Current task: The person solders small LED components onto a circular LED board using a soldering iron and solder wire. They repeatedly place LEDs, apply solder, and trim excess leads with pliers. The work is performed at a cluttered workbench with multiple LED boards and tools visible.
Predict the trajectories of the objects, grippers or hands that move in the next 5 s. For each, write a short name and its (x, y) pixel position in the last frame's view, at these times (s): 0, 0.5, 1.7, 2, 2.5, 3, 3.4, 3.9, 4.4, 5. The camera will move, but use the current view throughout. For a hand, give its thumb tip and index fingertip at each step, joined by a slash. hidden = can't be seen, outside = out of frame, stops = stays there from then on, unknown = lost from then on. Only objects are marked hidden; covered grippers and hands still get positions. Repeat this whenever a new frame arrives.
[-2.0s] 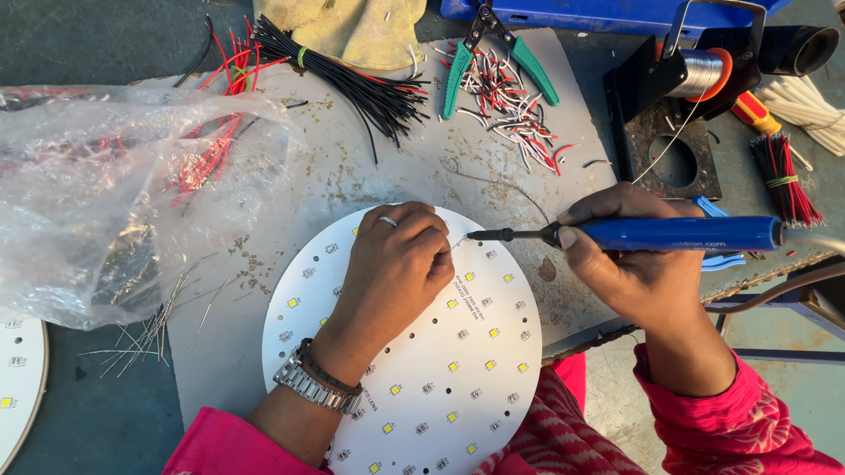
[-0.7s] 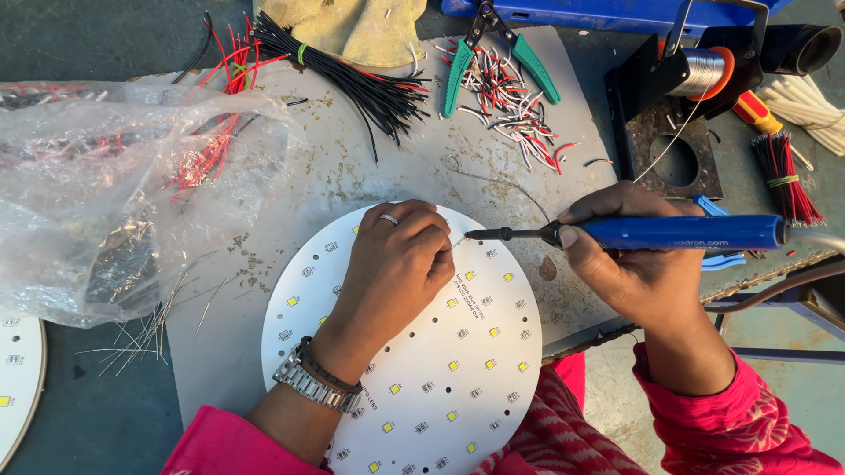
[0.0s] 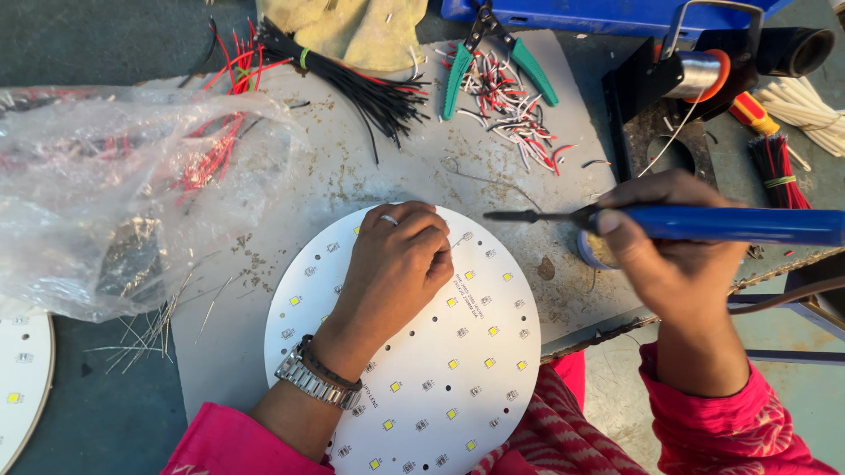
blue soldering iron: (671, 223) outside outside stops
blue-handled cutting pliers: (721, 241) (721, 241) (777, 280) (558, 210) (514, 216) (507, 221) (502, 225) (494, 227) (693, 318) (718, 245)
left hand: (443, 251)/(437, 254) (445, 253)/(439, 256) (447, 252)/(439, 254) (443, 249)/(439, 242) (434, 247)/(434, 244) (435, 247)/(436, 244) (437, 247)/(438, 243) (436, 248)/(436, 245) (438, 247)/(432, 247) (443, 236)/(441, 230)
right hand: (617, 211)/(624, 205) outside outside/(811, 245) (660, 178)/(575, 160) (586, 182)/(514, 170) (571, 201)/(505, 180) (561, 209)/(497, 183) (550, 209)/(493, 189) (768, 357)/(707, 282) (633, 277)/(696, 205)

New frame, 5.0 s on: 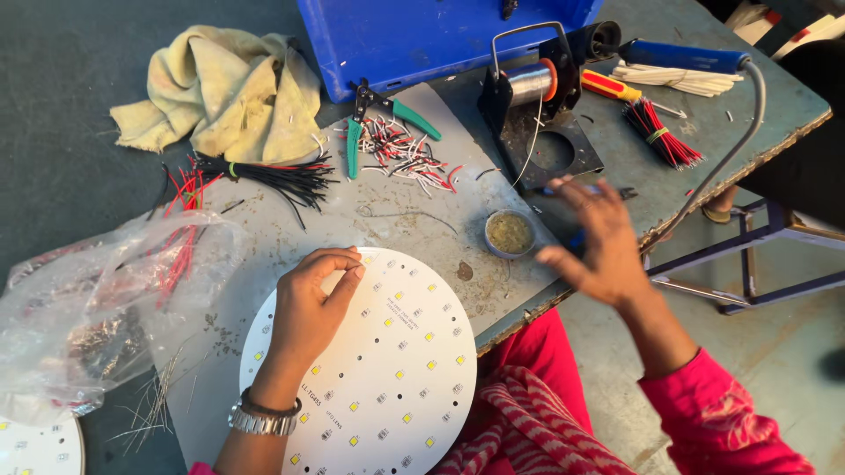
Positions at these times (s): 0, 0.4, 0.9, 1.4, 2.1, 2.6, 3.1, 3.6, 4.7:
small round flux tin: (510, 234) (480, 269) (440, 340) (434, 347) (439, 343) (439, 354) (445, 356) (450, 340) (471, 318)
short thin silver wire: hidden hidden (437, 357) (442, 365) (434, 365) (404, 374) (397, 370) (397, 373) (398, 384)
left hand: (359, 271)/(357, 267) (423, 340)/(414, 337) (437, 375)/(428, 369) (444, 384)/(438, 372) (429, 395)/(424, 383) (386, 385)/(393, 384) (376, 377)/(384, 380) (377, 385)/(384, 381) (383, 399)/(390, 399)
right hand: (532, 256)/(555, 183) (469, 301)/(511, 226) (439, 371)/(480, 338) (439, 377)/(476, 350) (439, 373)/(486, 338) (439, 388)/(496, 322) (446, 387)/(505, 324) (448, 376)/(498, 299) (468, 355)/(519, 266)

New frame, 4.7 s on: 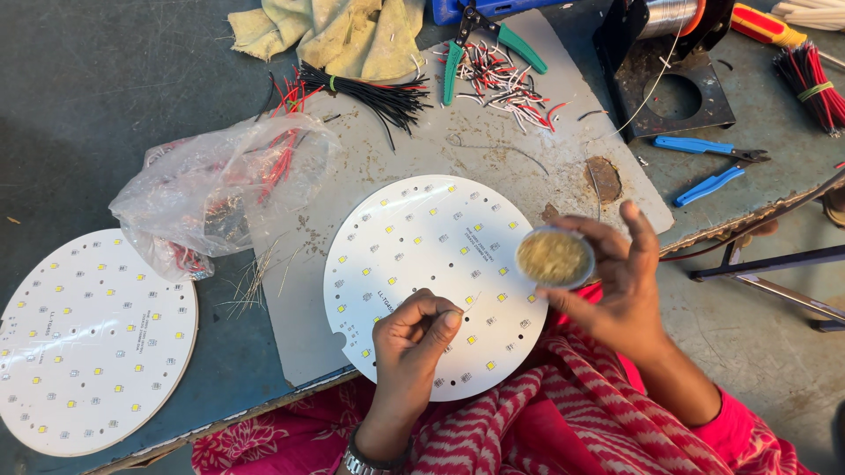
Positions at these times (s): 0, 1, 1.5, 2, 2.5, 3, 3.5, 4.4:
blue soldering iron: hidden hidden hidden hidden (531, 257) (561, 249) (631, 240) (623, 188)
small round flux tin: (553, 257) (592, 183) stops
short thin silver wire: (471, 305) (350, 338) (318, 334) (298, 314) (334, 313) (367, 312) hidden hidden
left hand: (456, 314)/(461, 317) (344, 352)/(337, 349) (309, 352)/(304, 348) (291, 327)/(282, 322) (345, 347)/(339, 346) (357, 333)/(353, 326) (416, 247)/(417, 236) (431, 221)/(433, 212)
right hand: (543, 292)/(625, 204) outside/(831, 21) unknown

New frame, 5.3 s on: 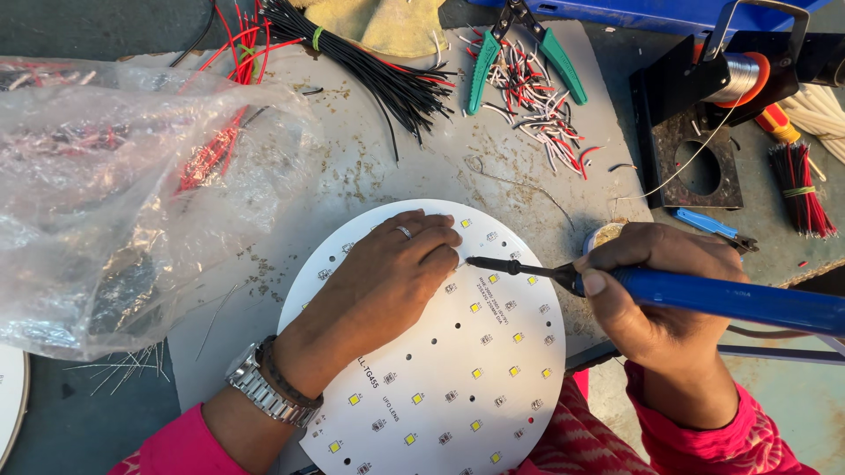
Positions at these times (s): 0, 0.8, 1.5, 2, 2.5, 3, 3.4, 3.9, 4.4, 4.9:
blue soldering iron: (647, 286) (649, 292) (648, 294) (648, 293) (667, 286) (645, 298) (677, 288) (760, 247) (646, 291) (659, 282)
right hand: (591, 269)/(599, 267) (588, 274)/(600, 271) (587, 278)/(598, 274) (586, 278)/(597, 275) (604, 267)/(611, 263) (582, 281)/(593, 279) (617, 270)/(620, 265) (692, 225)/(687, 222) (585, 274)/(593, 275) (602, 266)/(605, 258)

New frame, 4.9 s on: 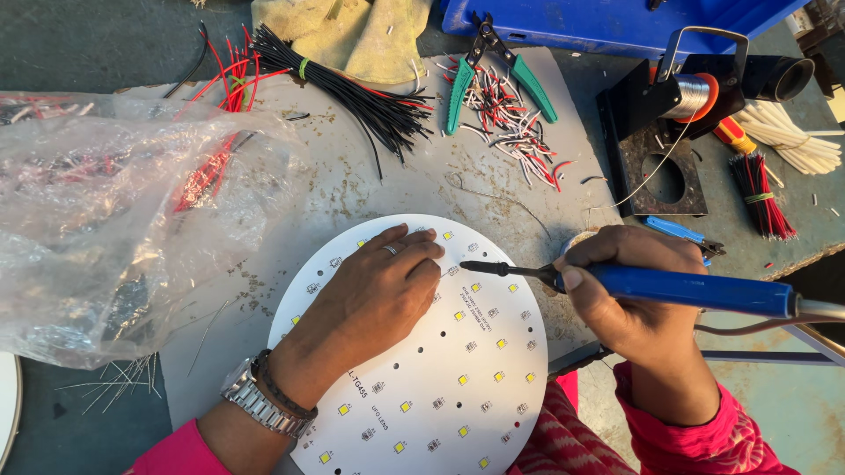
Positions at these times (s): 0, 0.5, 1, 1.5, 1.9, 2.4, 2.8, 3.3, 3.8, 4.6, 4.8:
blue soldering iron: (623, 282) (610, 289) (626, 283) (611, 287) (622, 288) (710, 248) (717, 238) (706, 234) (707, 238) (622, 285) (610, 280)
right hand: (571, 270)/(574, 263) (558, 278)/(563, 276) (574, 270)/(576, 262) (558, 276)/(564, 271) (571, 273)/(576, 270) (658, 228)/(657, 229) (677, 219)/(676, 217) (667, 218)/(662, 215) (667, 222)/(660, 217) (573, 269)/(572, 263) (558, 266)/(561, 262)

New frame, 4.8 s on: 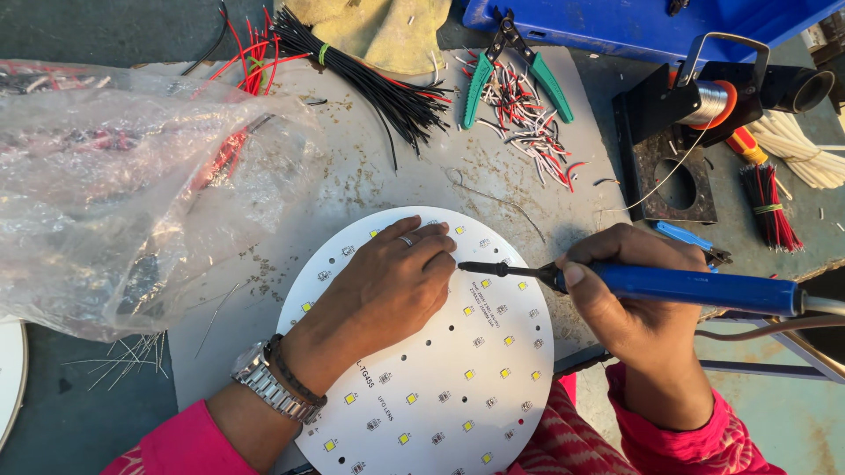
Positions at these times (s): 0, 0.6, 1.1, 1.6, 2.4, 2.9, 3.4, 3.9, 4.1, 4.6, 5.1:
blue soldering iron: (626, 281) (639, 279) (627, 285) (627, 287) (629, 284) (664, 287) (644, 280) (634, 283) (632, 283) (662, 279) (628, 285)
right hand: (574, 264)/(576, 261) (588, 262)/(588, 257) (574, 270)/(575, 264) (577, 273)/(579, 267) (576, 268)/(576, 262) (617, 263)/(611, 268) (600, 264)/(599, 264) (587, 264)/(586, 264) (581, 264)/(583, 263) (608, 256)/(609, 261) (576, 267)/(582, 265)

